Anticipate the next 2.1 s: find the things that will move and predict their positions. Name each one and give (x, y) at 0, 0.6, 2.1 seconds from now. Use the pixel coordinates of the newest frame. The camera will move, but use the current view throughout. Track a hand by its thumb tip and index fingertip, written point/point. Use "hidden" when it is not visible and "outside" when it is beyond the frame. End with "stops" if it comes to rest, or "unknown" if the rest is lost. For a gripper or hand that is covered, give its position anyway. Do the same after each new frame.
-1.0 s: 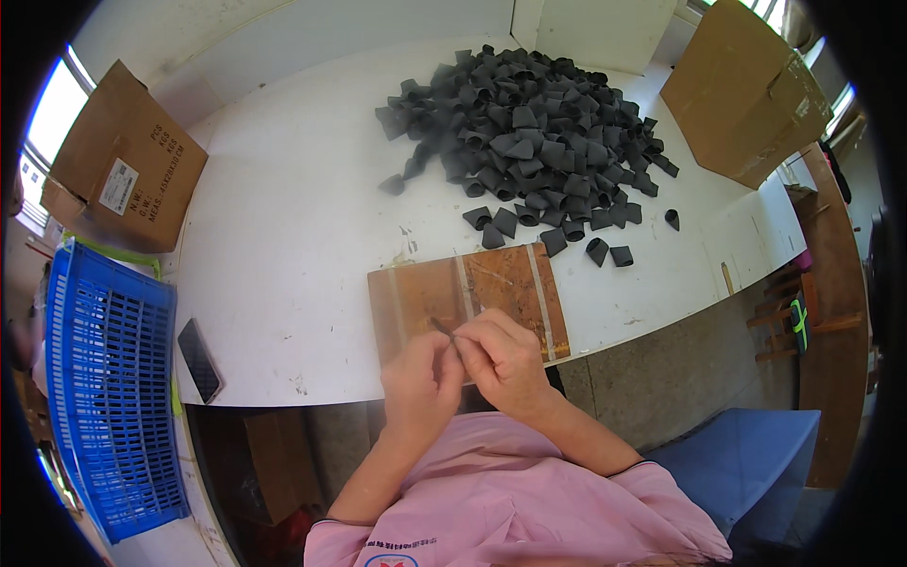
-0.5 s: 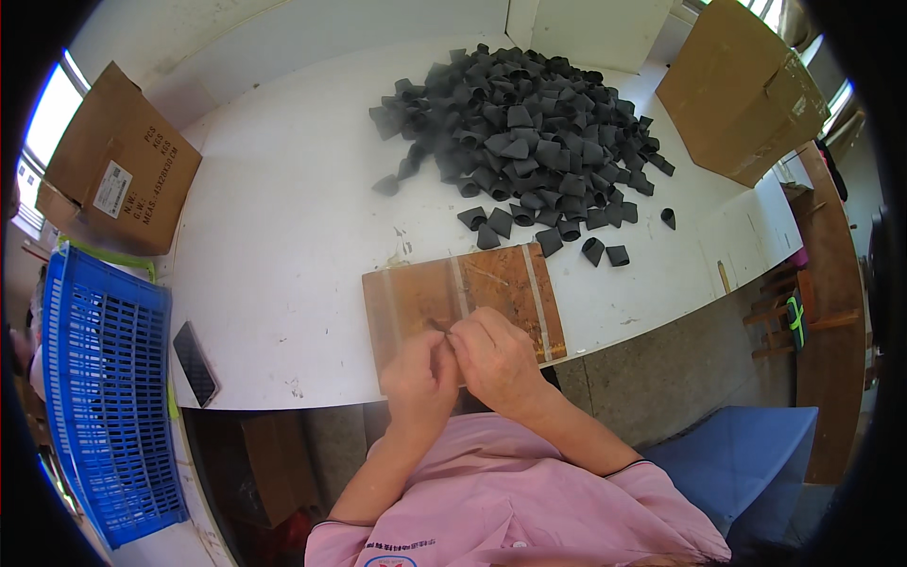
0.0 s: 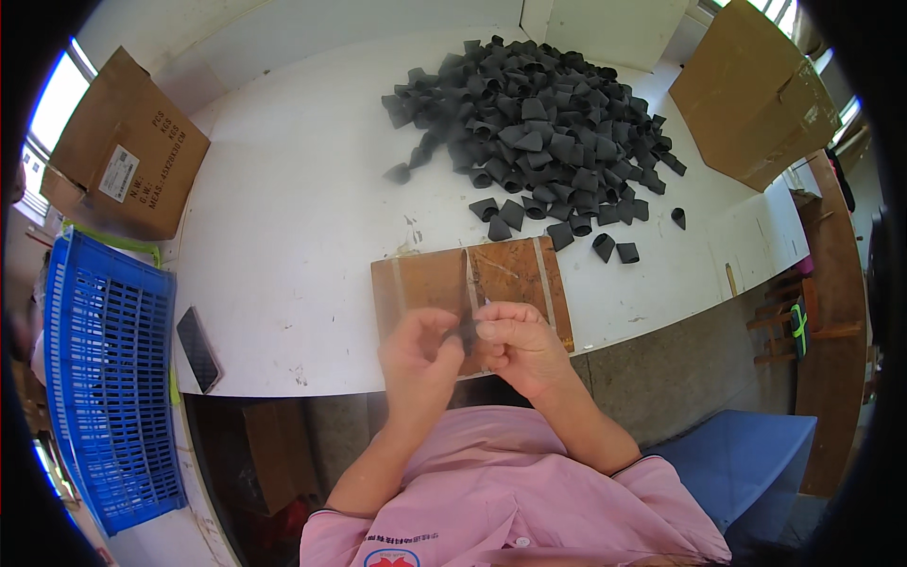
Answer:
small dark gray fabric piece: (465, 333) (461, 279) (451, 261)
left hand: (456, 336)/(454, 324) (428, 269)/(435, 252) (444, 274)/(446, 275)
right hand: (485, 328)/(482, 329) (462, 248)/(466, 275) (470, 271)/(474, 264)

